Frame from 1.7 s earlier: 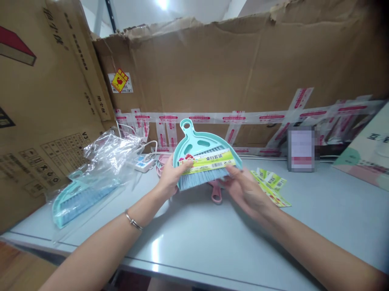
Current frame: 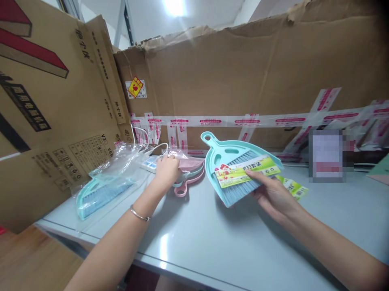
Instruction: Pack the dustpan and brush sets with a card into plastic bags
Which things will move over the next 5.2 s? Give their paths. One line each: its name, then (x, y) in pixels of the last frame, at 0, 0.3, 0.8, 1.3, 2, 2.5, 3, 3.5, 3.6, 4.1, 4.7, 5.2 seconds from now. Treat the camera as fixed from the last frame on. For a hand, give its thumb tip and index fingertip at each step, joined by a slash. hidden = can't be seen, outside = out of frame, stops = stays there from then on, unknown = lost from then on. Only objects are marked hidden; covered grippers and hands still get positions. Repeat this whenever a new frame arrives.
teal dustpan and brush set: (237, 167) (223, 183) (224, 175) (229, 168) (235, 165) (238, 165) (235, 168) (223, 167) (223, 167) (221, 171) (219, 174) (212, 173)
green and yellow label card: (246, 171) (236, 185) (233, 181) (237, 179) (242, 176) (244, 176) (238, 181) (223, 175) (223, 175) (218, 175) (216, 174) (198, 170)
clear plastic bag: (167, 162) (188, 151) (205, 149) (210, 141) (206, 147) (206, 149) (205, 152) (212, 153) (213, 152) (214, 156) (216, 155) (212, 158)
left hand: (179, 168)/(179, 169) (179, 154)/(181, 158) (197, 164)/(201, 164) (187, 150)/(185, 145) (212, 168)/(214, 170) (219, 175)/(215, 166) (221, 179)/(210, 168) (209, 175)/(202, 166) (209, 176)/(202, 167) (205, 175)/(198, 171) (204, 172)/(202, 165) (198, 168)/(195, 163)
right hand: (243, 169)/(244, 161) (234, 180)/(236, 172) (232, 180)/(232, 172) (236, 177)/(234, 170) (241, 176)/(244, 165) (241, 180)/(247, 166) (236, 179)/(242, 166) (254, 160)/(242, 162) (258, 157)/(240, 163) (244, 169)/(236, 168) (239, 173)/(235, 173) (238, 177)/(229, 174)

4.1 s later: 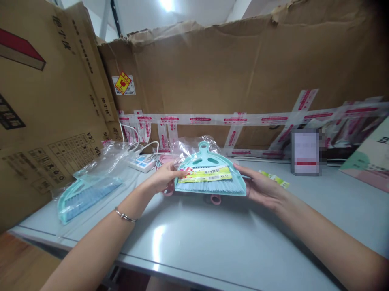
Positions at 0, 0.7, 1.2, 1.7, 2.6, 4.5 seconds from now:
teal dustpan and brush set: (208, 170) (207, 172) (200, 172) (200, 165) (201, 163) (205, 162)
green and yellow label card: (205, 174) (204, 172) (186, 169) (200, 168) (201, 170) (209, 168)
clear plastic bag: (201, 155) (203, 154) (199, 157) (200, 159) (201, 161) (205, 161)
left hand: (193, 174)/(187, 170) (191, 171)/(190, 164) (186, 167)/(184, 162) (191, 175)/(189, 162) unknown
right hand: (230, 167)/(224, 166) (226, 171)/(223, 171) (223, 175)/(216, 172) (221, 175)/(220, 174) (225, 180)/(221, 172) (227, 169)/(233, 179)

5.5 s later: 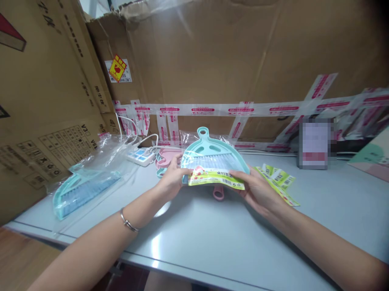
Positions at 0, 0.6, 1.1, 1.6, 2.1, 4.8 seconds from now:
teal dustpan and brush set: (211, 157) (213, 159) (211, 149) (214, 150) (206, 147) (384, 195)
green and yellow label card: (216, 177) (217, 165) (212, 153) (217, 151) (207, 151) outside
clear plastic bag: (209, 152) (211, 155) (209, 156) (213, 156) (206, 150) (383, 199)
left hand: (196, 169)/(188, 154) (207, 180)/(191, 146) (199, 162)/(186, 149) (198, 183)/(200, 150) (185, 151)/(186, 153) unknown
right hand: (227, 170)/(230, 163) (231, 162)/(227, 163) (226, 167)/(227, 166) (233, 162)/(236, 170) (229, 191)/(236, 143) unknown

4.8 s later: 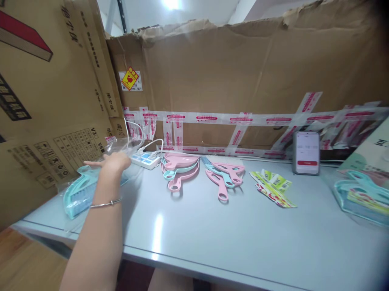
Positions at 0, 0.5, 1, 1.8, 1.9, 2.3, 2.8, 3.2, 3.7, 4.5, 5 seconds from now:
pink dustpan: (181, 160) (181, 160) (184, 158) (250, 217) (239, 218) (226, 173) (216, 162) (212, 163) (214, 172) (219, 183) (222, 183)
pink brush with white bristles: (226, 169) (226, 169) (226, 169) (226, 169) (226, 169) (226, 169) (226, 169) (236, 173) (277, 149) (215, 180) (213, 179)

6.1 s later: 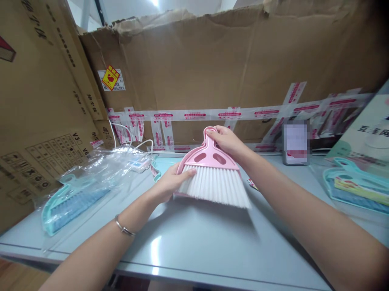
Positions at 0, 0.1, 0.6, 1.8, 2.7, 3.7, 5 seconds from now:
pink dustpan: (207, 170) (208, 173) (210, 179) (200, 168) (205, 172) (199, 166) (202, 184)
pink brush with white bristles: (212, 170) (209, 169) (210, 174) (199, 166) (204, 171) (198, 164) (203, 181)
green and yellow label card: hidden hidden hidden (265, 174) (293, 216) (207, 172) (210, 184)
clear plastic bag: (119, 163) (119, 163) (119, 163) (119, 163) (119, 163) (119, 163) (149, 142)
left hand: (198, 168)/(198, 163) (196, 167)/(196, 165) (196, 170)/(196, 170) (192, 165)/(189, 155) (198, 169)/(192, 159) (195, 168)/(187, 157) (139, 148)/(141, 148)
right hand: (204, 129)/(209, 134) (201, 131)/(207, 138) (198, 140)/(208, 147) (260, 172)/(271, 171) (263, 164)/(266, 159) (226, 163)/(243, 156) (209, 178)/(206, 168)

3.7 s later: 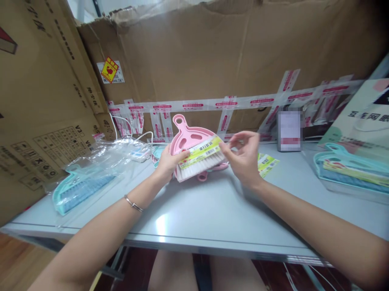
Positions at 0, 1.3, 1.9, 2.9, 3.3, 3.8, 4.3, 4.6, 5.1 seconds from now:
pink dustpan: (196, 150) (198, 166) (203, 168) (205, 165) (209, 155) (212, 152) (212, 150) (205, 147) (202, 147)
pink brush with white bristles: (194, 149) (199, 164) (203, 165) (205, 163) (208, 154) (210, 150) (209, 148) (204, 145) (200, 146)
green and yellow label card: (202, 151) (205, 164) (206, 166) (207, 170) (214, 156) (215, 156) (215, 153) (207, 146) (202, 148)
clear plastic bag: (119, 155) (149, 131) (185, 139) (191, 144) (197, 136) (202, 140) (205, 144) (202, 143) (200, 145)
left hand: (192, 151)/(185, 143) (139, 136)/(141, 137) (187, 147)/(187, 149) (197, 156)/(199, 157) (191, 148)/(189, 139) (189, 148)/(196, 153) (208, 167)/(206, 156) (197, 158)/(198, 152) (187, 159)/(188, 156)
right hand: (220, 144)/(235, 138) (205, 159)/(202, 153) (203, 161)/(203, 155) (204, 165)/(203, 154) (213, 154)/(214, 148) (215, 153)/(218, 146) (215, 151)/(217, 146) (220, 140)/(220, 154) (223, 158)/(212, 144)

